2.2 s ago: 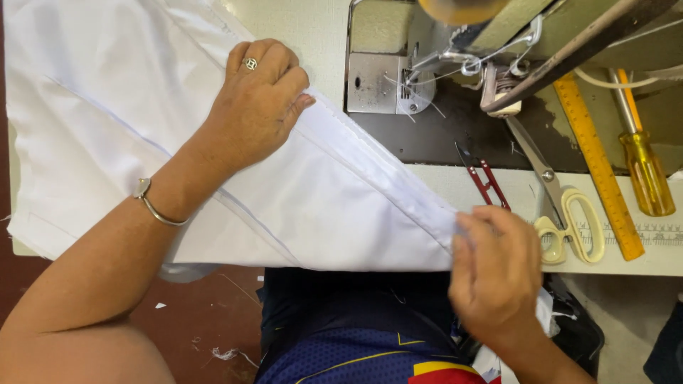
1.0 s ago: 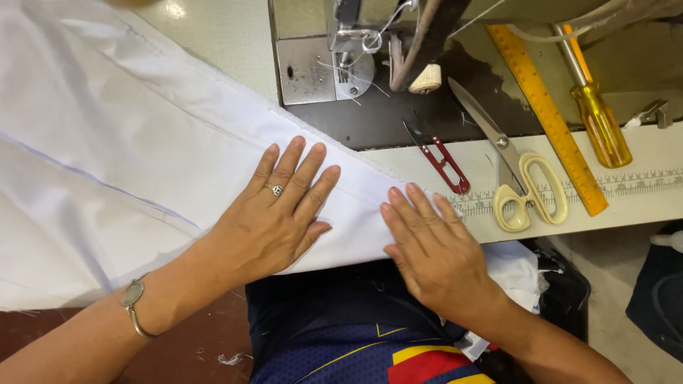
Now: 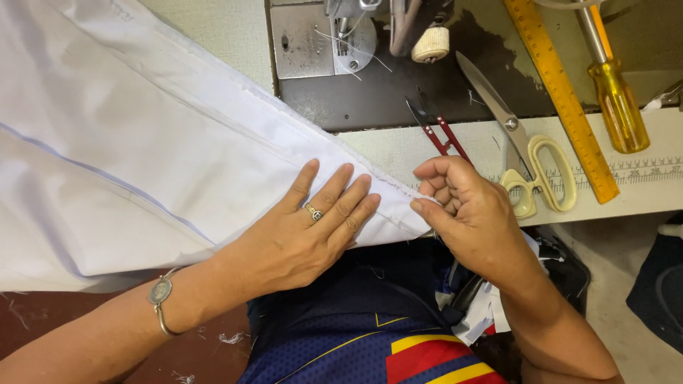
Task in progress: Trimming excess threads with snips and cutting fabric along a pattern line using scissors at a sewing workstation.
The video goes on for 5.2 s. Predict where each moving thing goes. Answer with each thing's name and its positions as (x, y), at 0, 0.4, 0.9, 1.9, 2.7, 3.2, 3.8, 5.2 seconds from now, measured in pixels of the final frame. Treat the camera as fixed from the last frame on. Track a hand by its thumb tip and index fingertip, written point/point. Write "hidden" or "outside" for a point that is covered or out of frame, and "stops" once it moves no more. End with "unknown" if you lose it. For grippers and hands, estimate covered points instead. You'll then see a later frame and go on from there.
white fabric piece: (165, 155) (165, 153) (178, 164) (190, 170) (195, 169) (197, 172) (198, 173) (202, 172)
cream-handled scissors: (518, 138) (518, 138) (519, 137) (497, 277) (514, 275) (511, 270) (506, 278) (518, 290)
left hand: (352, 239)/(378, 197) (359, 245)/(383, 199) (362, 243)/(380, 199) (366, 245)/(374, 197) (367, 247)/(387, 196) (372, 255)/(405, 209) (362, 250)/(410, 212) (356, 241)/(414, 218)
right hand: (417, 204)/(418, 176) (423, 202)/(427, 179) (524, 201)/(540, 155) (546, 293)/(500, 271) (537, 323)/(514, 273) (534, 321)/(511, 267) (522, 332)/(502, 271) (539, 346)/(523, 282)

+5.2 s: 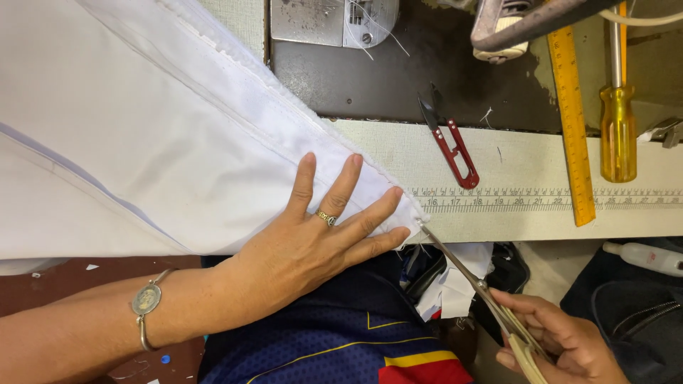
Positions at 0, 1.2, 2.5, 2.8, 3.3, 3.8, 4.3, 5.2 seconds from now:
white fabric piece: (160, 144) (161, 140) (150, 94) (145, 94) (146, 93) (140, 94) (135, 92) (243, 122)
cream-handled scissors: (490, 302) (488, 305) (490, 290) (485, 284) (486, 284) (487, 280) (487, 275) (461, 262)
left hand: (340, 244)/(410, 229) (350, 257)/(412, 231) (432, 196)/(448, 219) (428, 198)/(444, 221) (433, 199)/(447, 221) (435, 199)/(446, 220) (437, 200)/(448, 220) (433, 218)/(439, 222)
right hand: (500, 355)/(492, 292) (493, 362)/(488, 294) (501, 334)/(486, 278) (489, 328)/(476, 268) (496, 319)/(480, 267) (496, 319)/(481, 264) (492, 315)/(477, 257) (470, 312)/(459, 255)

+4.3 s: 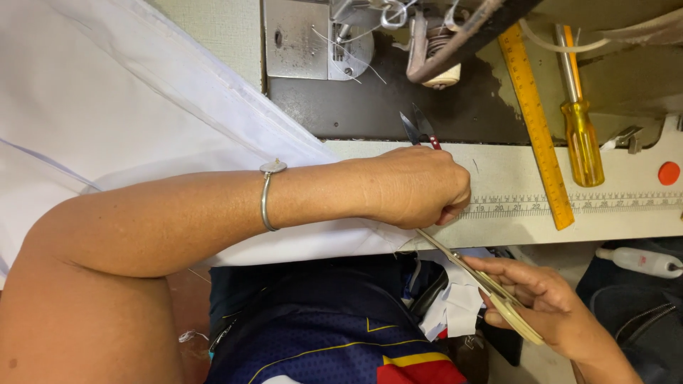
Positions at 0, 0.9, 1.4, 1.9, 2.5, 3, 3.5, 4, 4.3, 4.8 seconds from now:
white fabric piece: (155, 123) (246, 143) (247, 134) (223, 123) (222, 128) (224, 130) (233, 131) (234, 127) (204, 120) (132, 109)
cream-handled scissors: (476, 277) (449, 265) (452, 265) (450, 266) (448, 265) (451, 268) (452, 267) (456, 268) stops
left hand: (421, 207)/(432, 225) (419, 224)/(425, 228) (383, 217)/(418, 203) (346, 185)/(345, 181) (361, 192)/(353, 187) (363, 190)/(357, 189) (365, 194)/(363, 188) (367, 191)/(365, 196) (381, 193)/(373, 191) (371, 178)/(369, 188)
right hand: (483, 316)/(466, 261) (460, 312)/(447, 259) (462, 315)/(449, 263) (467, 309)/(449, 267) (458, 318)/(447, 266) (461, 318)/(450, 270) (461, 321)/(452, 268) (465, 321)/(454, 269) (472, 318)/(456, 257) (474, 316)/(458, 265)

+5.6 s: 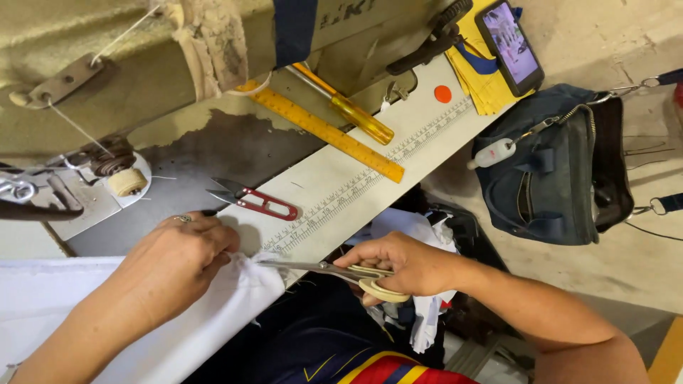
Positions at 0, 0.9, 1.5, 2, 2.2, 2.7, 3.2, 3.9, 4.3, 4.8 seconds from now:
white fabric piece: (53, 304) (84, 319) (88, 320) (96, 316) (97, 312) (95, 322) (85, 335) outside outside outside
cream-handled scissors: (336, 270) (334, 271) (334, 274) (342, 279) (342, 281) (350, 280) (350, 283) (367, 266) (355, 270) (355, 266)
left hand: (223, 255)/(226, 251) (236, 280)/(230, 261) (241, 281)/(235, 261) (252, 283)/(246, 262) (252, 283)/(244, 261) (256, 290)/(247, 266) (254, 291)/(245, 266) (246, 284)/(232, 273) stops
right hand: (365, 306)/(336, 269) (364, 310)/(335, 274) (363, 317)/(341, 277) (372, 319)/(373, 298) (374, 320)/(373, 300) (378, 320)/(379, 299) (380, 322)/(379, 302) (400, 289)/(383, 280) (384, 301)/(372, 289) (386, 298)/(371, 282)

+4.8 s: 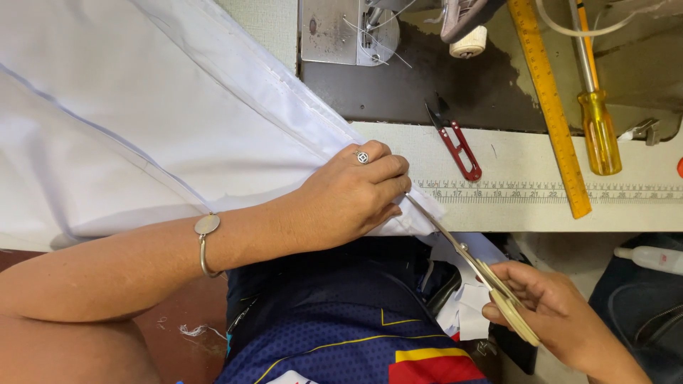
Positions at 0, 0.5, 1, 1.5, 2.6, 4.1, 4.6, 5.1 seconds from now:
white fabric piece: (181, 128) (182, 123) (180, 113) (180, 90) (184, 88) (155, 76) stops
cream-handled scissors: (472, 262) (480, 269) (485, 268) (483, 268) (476, 263) (477, 252) (471, 246) (470, 248)
left hand: (398, 206)/(402, 188) (394, 186)/(394, 188) (406, 176)/(415, 182) (401, 180)/(402, 190) (422, 197)/(431, 201) (426, 195)/(439, 198) (423, 192)/(437, 197) (402, 184)/(407, 172)
right hand: (484, 311)/(476, 287) (497, 319)/(483, 293) (495, 314)/(485, 295) (494, 317)/(485, 291) (491, 307)/(478, 285) (493, 299)/(477, 274) (488, 291)/(470, 261) (487, 291)/(472, 263)

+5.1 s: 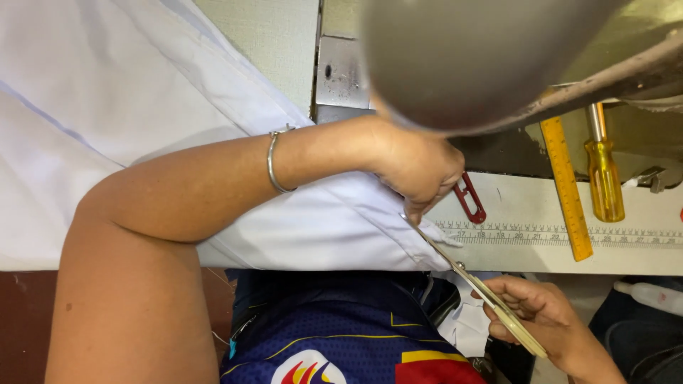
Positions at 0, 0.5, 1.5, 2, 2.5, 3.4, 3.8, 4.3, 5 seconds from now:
white fabric piece: (176, 117) (182, 116) (173, 115) (177, 113) (180, 116) (159, 112) (159, 115) (157, 121) (162, 123)
cream-handled scissors: (471, 281) (472, 278) (465, 274) (472, 279) (464, 269) (465, 260) (462, 255) (463, 251) (453, 247)
left hand: (408, 223)/(413, 210) (411, 206)/(418, 215) (414, 207)/(416, 206) (403, 201)/(416, 204) (412, 191)/(418, 208) (411, 197)/(418, 210) (411, 204)/(420, 214) stops
right hand: (486, 326)/(472, 295) (485, 325)/(473, 295) (479, 322)/(468, 295) (481, 325)/(474, 299) (475, 320)/(468, 287) (481, 310)/(466, 283) (481, 306)/(469, 269) (482, 298)/(466, 268) (471, 298)/(459, 262)

